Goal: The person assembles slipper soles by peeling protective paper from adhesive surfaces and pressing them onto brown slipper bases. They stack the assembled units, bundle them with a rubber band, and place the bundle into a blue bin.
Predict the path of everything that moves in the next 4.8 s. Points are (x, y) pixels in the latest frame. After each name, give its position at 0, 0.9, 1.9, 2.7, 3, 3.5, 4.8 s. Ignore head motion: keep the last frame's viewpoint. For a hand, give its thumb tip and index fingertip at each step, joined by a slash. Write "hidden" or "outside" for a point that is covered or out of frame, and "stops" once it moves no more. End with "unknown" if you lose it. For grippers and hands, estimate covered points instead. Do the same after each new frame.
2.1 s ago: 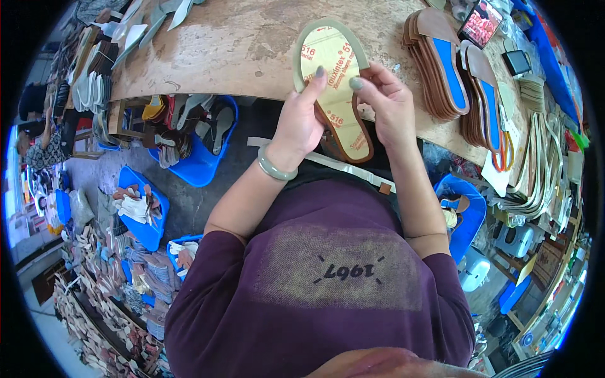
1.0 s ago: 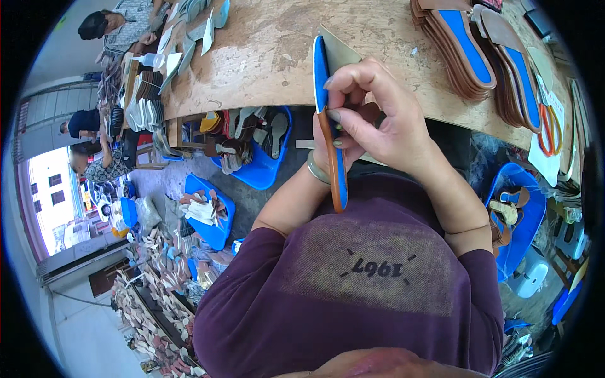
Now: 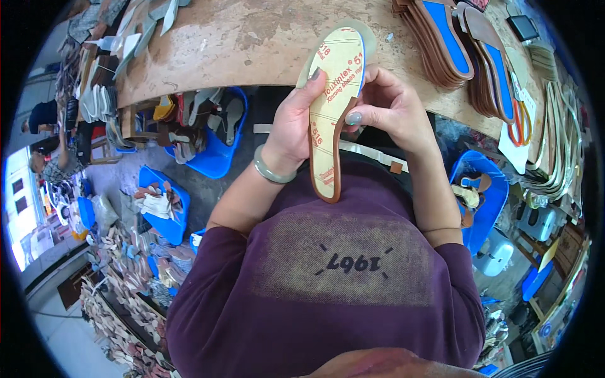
brown and blue slipper insole: (332, 106) (334, 119) (352, 128) (336, 120) (336, 115) (327, 116) (317, 85)
left hand: (313, 68)/(348, 68) (320, 83)/(342, 85) (337, 107)/(362, 107) (323, 114)/(343, 102) (325, 118)/(335, 93) (304, 100)/(327, 88) (293, 67)/(315, 49)
right hand: (350, 114)/(352, 94) (364, 126)/(374, 122) (382, 130)/(392, 122) (367, 123)/(360, 116) (366, 119)/(355, 113) (346, 126)/(338, 128) (333, 95)/(337, 115)

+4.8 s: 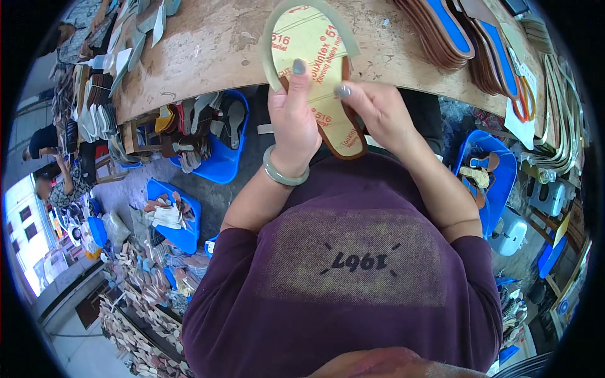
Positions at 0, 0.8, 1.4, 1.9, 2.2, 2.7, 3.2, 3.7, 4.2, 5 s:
brown and blue slipper insole: (320, 77) (323, 40) (343, 56) (352, 45) (502, 27) (480, 33) hidden hidden hidden hidden
stack of brown and blue insoles: (441, 26) (441, 26) (441, 26) (441, 26) (441, 26) (440, 17) (447, 14) (424, 13) outside (333, 2)
left hand: (294, 61)/(313, 41) (296, 56)/(322, 46) (331, 61)/(340, 62) (321, 54)/(339, 48) (364, 64)/(370, 49) (425, 5)/(421, 13) outside (409, 3)/(410, 2) (357, 7)/outside (344, 22)/(346, 4)
right hand: (337, 86)/(343, 107) (376, 107)/(352, 71) (364, 103)/(342, 87) (393, 91)/(371, 76) (514, 57)/(514, 46) (484, 39)/(478, 44) (472, 25)/(469, 27) (467, 41)/(460, 31) (433, 21)/outside (354, 58)/(365, 16)

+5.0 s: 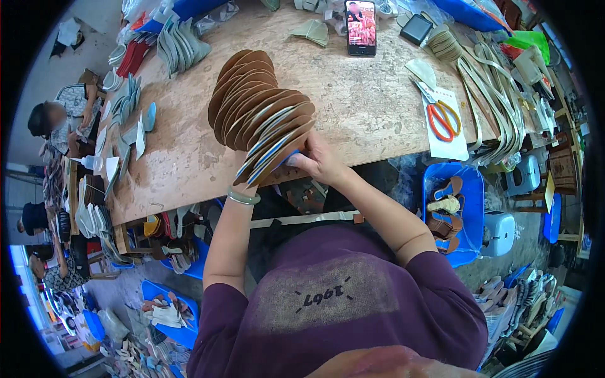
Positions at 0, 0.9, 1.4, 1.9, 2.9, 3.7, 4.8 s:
stack of brown and blue insoles: (263, 118) (278, 100) (259, 109) (260, 126) (258, 108) (278, 114) (281, 116)
left hand: (273, 134)/(274, 115) (266, 135)/(250, 105) (263, 148)/(244, 124) (264, 161)/(249, 138) (262, 140)/(247, 120) (274, 117)/(253, 99) (249, 105)/(252, 97)
right hand: (285, 162)/(288, 122) (308, 122)/(297, 103) (306, 116)/(297, 94) (287, 164)/(284, 111) (279, 152)/(290, 93) (282, 134)/(304, 81) (298, 116)/(309, 84)

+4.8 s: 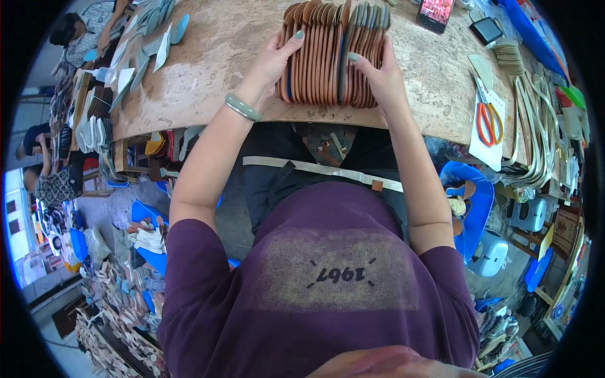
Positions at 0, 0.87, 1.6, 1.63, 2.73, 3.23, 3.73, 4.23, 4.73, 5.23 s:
stack of brown and blue insoles: (331, 55) (335, 58) (336, 58) (336, 58) (315, 20) (303, 96) (330, 59) (323, 60) (324, 36) (303, 46)
left hand: (299, 33)/(303, 28) (321, 47)/(311, 42) (326, 52)/(295, 23) (326, 51)/(294, 24) (306, 79)/(287, 36) (305, 104)/(299, 72) (304, 49)/(301, 35) (275, 65)/(284, 40) (316, 92)/(307, 45) (320, 118)/(322, 77)
right hand: (351, 59)/(371, 34) (355, 60)/(379, 38) (355, 43)/(396, 26) (358, 44)/(397, 31) (337, 69)/(394, 20) (328, 106)/(363, 57) (347, 80)/(375, 52) (354, 119)/(340, 66) (336, 89)/(329, 46) (317, 139)/(320, 56)

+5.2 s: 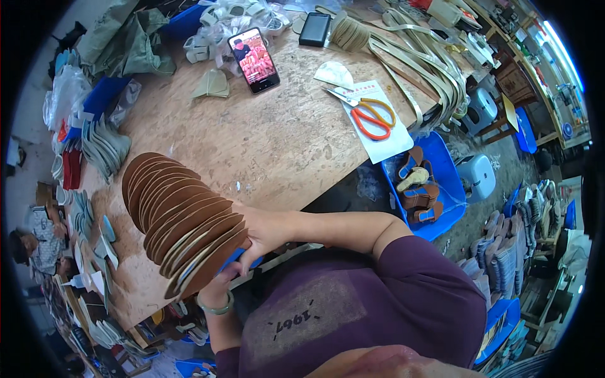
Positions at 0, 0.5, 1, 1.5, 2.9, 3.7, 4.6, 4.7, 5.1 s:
stack of brown and blue insoles: (184, 225) (222, 171) hidden hidden (182, 205) (131, 283) (176, 233) (183, 233) (192, 211)
white rubber band: hidden hidden hidden hidden (290, 217) (203, 265) (180, 231) (174, 221) (242, 230)
left hand: (232, 268)/(217, 224) (200, 209)/(219, 159) unknown
right hand: (243, 278)/(198, 226) (287, 150)/(274, 111) (379, 14)/(378, 10) (375, 8)/(378, 8) (344, 202)/(263, 191) (221, 274)/(188, 237) (231, 250)/(203, 245) (232, 247)/(210, 237) (283, 269)/(249, 194)

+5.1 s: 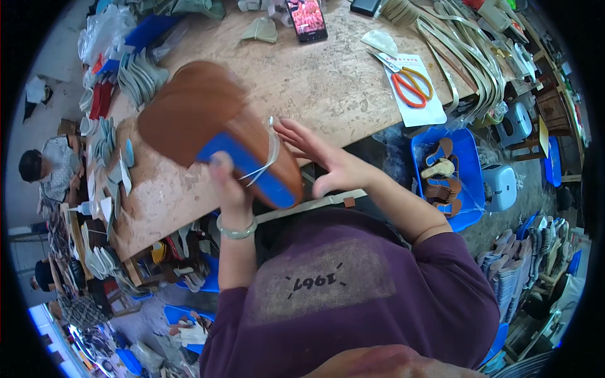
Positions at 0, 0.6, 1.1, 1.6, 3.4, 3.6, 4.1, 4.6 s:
stack of brown and blue insoles: (222, 132) (342, 95) (338, 89) stops
white rubber band: (268, 159) (346, 107) hidden hidden (356, 102) stops
long beige strap: (302, 206) (302, 206) (304, 211) (315, 210) (456, 102) stops
left hand: (216, 156)/(223, 126) (309, 146)/(317, 127) (279, 219)/(280, 215) (270, 224)/(276, 218) (490, 220)/(495, 222) (493, 200)/(497, 207) (432, 189)/(436, 185) (431, 184)/(436, 182)
right hand: (301, 199)/(284, 121) (368, 104)/(370, 70) (407, 122)/(407, 115) (366, 190)/(362, 186) (517, 139)/(514, 134) (469, 181)/(463, 183) (429, 187)/(428, 205) (424, 185)/(426, 204)

